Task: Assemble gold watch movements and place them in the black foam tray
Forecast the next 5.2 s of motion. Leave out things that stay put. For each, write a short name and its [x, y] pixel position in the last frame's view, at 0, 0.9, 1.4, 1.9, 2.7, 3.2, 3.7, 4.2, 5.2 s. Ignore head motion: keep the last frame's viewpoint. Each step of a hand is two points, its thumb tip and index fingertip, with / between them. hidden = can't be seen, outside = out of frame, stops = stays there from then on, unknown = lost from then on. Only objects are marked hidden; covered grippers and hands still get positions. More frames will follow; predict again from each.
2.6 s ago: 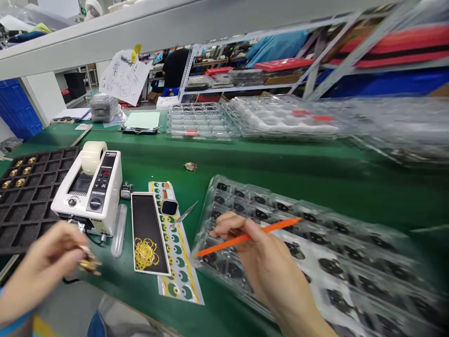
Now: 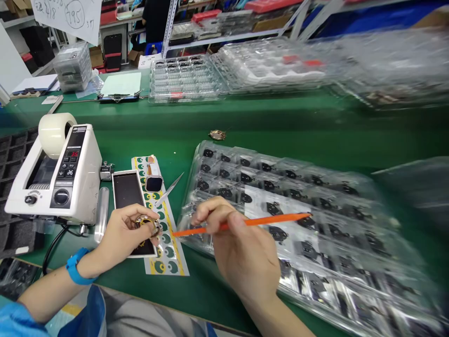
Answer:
orange plastic stick: [242, 224] [201, 237] [245, 251] [275, 228] [196, 221] [188, 226] [181, 228] [180, 218] [185, 249]
gold watch case: [147, 226] [147, 217] [134, 199] [147, 215] [159, 219] [159, 219] [156, 219] [154, 218] [150, 226]
small black watch component: hidden hidden hidden [249, 217] [160, 220] [159, 220] [159, 218] hidden hidden
left hand: [162, 226]/[157, 221] [151, 224]/[155, 201] [143, 205]/[136, 186] [151, 217]/[153, 202] [156, 231]/[167, 203] [156, 225]/[167, 207] [166, 220]/[161, 211] [162, 220]/[159, 214] [162, 230]/[158, 218]
right hand: [230, 210]/[205, 236] [165, 231]/[171, 243] [206, 234]/[205, 248] [262, 218]/[245, 220] [167, 215]/[167, 225] [167, 216]/[166, 225] [164, 217]/[167, 217] [164, 216]/[166, 226] [165, 224]/[156, 224]

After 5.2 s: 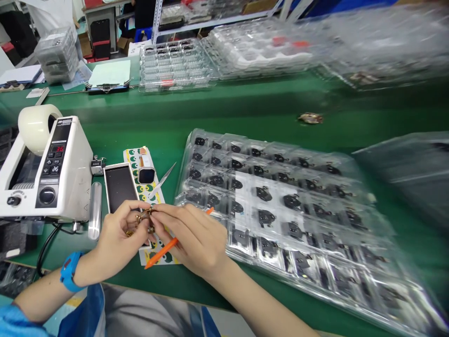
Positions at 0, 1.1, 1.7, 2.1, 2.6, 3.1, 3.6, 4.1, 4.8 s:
orange plastic stick: [177, 241] [196, 238] [179, 246] [184, 237] [172, 230] [192, 232] [170, 214] [174, 211] [171, 213]
gold watch case: [142, 220] [126, 227] [126, 233] [126, 228] [112, 249] [124, 240] [123, 259] hidden [136, 227]
piece of clear tape: hidden hidden hidden hidden hidden [35, 245] [112, 229] [150, 221] [147, 219]
left hand: [154, 223]/[150, 211] [147, 215]/[139, 215] [147, 233]/[140, 229] [158, 221]/[146, 224] [138, 228]/[151, 215] [30, 235]/[35, 249] [105, 238]/[99, 264] [148, 221]/[136, 241] [139, 217]/[131, 232]
right hand: [157, 217]/[148, 218] [161, 215]/[155, 217] [148, 225]/[163, 246] [154, 218]/[170, 244] [145, 219]/[153, 237] [153, 229]/[151, 232] [161, 224]/[151, 231] [165, 218]/[158, 231] [162, 218]/[157, 229]

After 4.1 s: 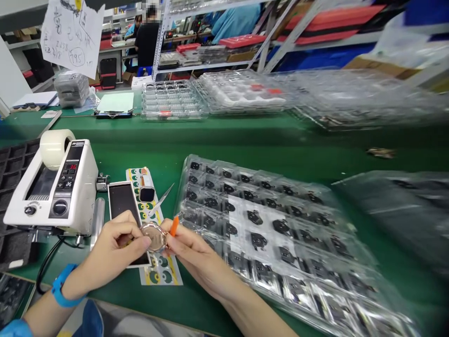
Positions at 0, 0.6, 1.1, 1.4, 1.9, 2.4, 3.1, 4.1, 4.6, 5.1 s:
orange plastic stick: [174, 227] [172, 229] [170, 239] [175, 226] [140, 148] [166, 198] [200, 231] [180, 260] [188, 267] [208, 265]
gold watch case: [154, 237] [149, 233] [140, 252] [149, 250] [139, 159] [229, 158] stops
gold watch case: outside outside outside outside outside [19, 202] [131, 214] [141, 218] [141, 223] [136, 229]
left hand: [151, 236]/[140, 255] [142, 232]/[134, 246] [167, 264]/[166, 243] [154, 285]/[141, 220] outside unknown
right hand: [167, 233]/[159, 246] [164, 232]/[158, 244] [159, 245]/[141, 246] [158, 239]/[140, 232] [138, 153]/[141, 159] [152, 202]/[160, 208] [178, 222]/[166, 229] [159, 239]/[145, 226] [168, 242]/[149, 236] [187, 243]/[168, 246]

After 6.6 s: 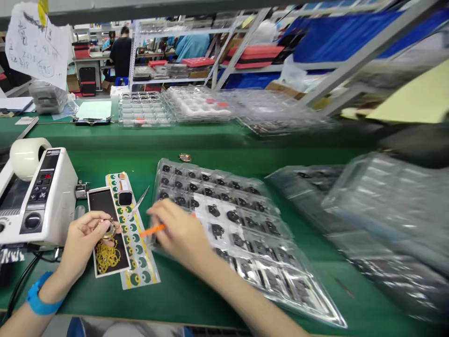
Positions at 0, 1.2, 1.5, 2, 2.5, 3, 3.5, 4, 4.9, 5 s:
orange plastic stick: [160, 227] [151, 223] [150, 224] [146, 224] [135, 230] [133, 228] [144, 249] [143, 253] [150, 247] [148, 257]
gold watch case: [107, 229] [123, 228] [124, 230] [124, 229] [121, 226] [117, 228] [119, 236] [117, 240] stops
left hand: [112, 220]/[108, 219] [123, 237]/[128, 216] [123, 239]/[131, 217] [127, 239]/[131, 218] [129, 227]/[124, 220] [124, 232]/[126, 229] [131, 236]/[121, 230] [128, 240]/[126, 230] [129, 237]/[120, 237] [133, 242]/[120, 241]
right hand: [159, 218]/[147, 216] [131, 226]/[131, 233] [131, 227]/[130, 235] [132, 224]/[130, 233] [130, 227]/[127, 231] [129, 227]/[128, 233] [129, 233]/[123, 232] [129, 238]/[122, 237] [131, 233]/[126, 238] [129, 238]/[125, 245]

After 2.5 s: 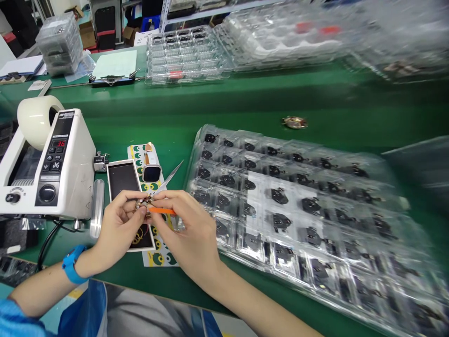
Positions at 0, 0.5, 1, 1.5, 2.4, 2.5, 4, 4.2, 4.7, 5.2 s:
orange plastic stick: [163, 211] [160, 209] [176, 236] [174, 240] [185, 234] [181, 245] hidden [178, 225] [175, 213] [174, 212]
gold watch case: [145, 205] [140, 208] [143, 219] [137, 221] [133, 224] [132, 226] hidden [132, 248] [152, 238] [147, 230]
piece of clear tape: hidden hidden hidden hidden hidden hidden [36, 239] [62, 228] [152, 221] [152, 223]
left hand: [157, 208]/[148, 199] [148, 211]/[151, 209] [159, 219]/[144, 210] [153, 222]/[151, 209] [156, 220]/[143, 218] [162, 227]/[144, 223] [25, 231]/[34, 248] [44, 240]/[50, 254] [149, 221]/[139, 239] [146, 221]/[139, 241]
right hand: [156, 206]/[153, 211] [156, 207]/[154, 214] [156, 215]/[149, 214] [156, 221]/[146, 218] [159, 215]/[152, 220] [155, 220]/[149, 228] unknown

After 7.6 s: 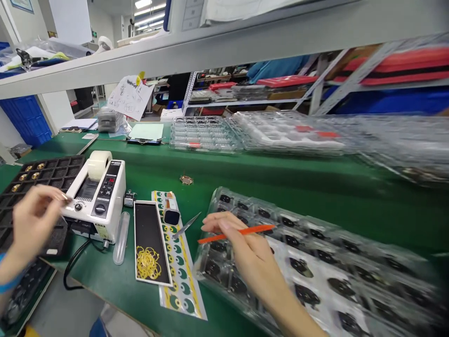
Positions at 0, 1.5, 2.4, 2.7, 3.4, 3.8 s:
orange plastic stick: [236, 233] [224, 284] [231, 273] [247, 282] [189, 252] [175, 273]
gold watch case: [66, 199] [159, 226] [163, 235] [161, 240] [166, 243] [155, 221]
left hand: [59, 199]/[58, 200] [169, 229]/[165, 218] [175, 237]/[171, 227] [178, 244]/[169, 239] [169, 251]/[179, 231] [161, 225]/[157, 215]
right hand: [219, 217]/[205, 235] [193, 261]/[181, 255] [205, 253]/[190, 238] [218, 259]/[194, 252] [179, 241]/[176, 249] [177, 262]/[172, 269]

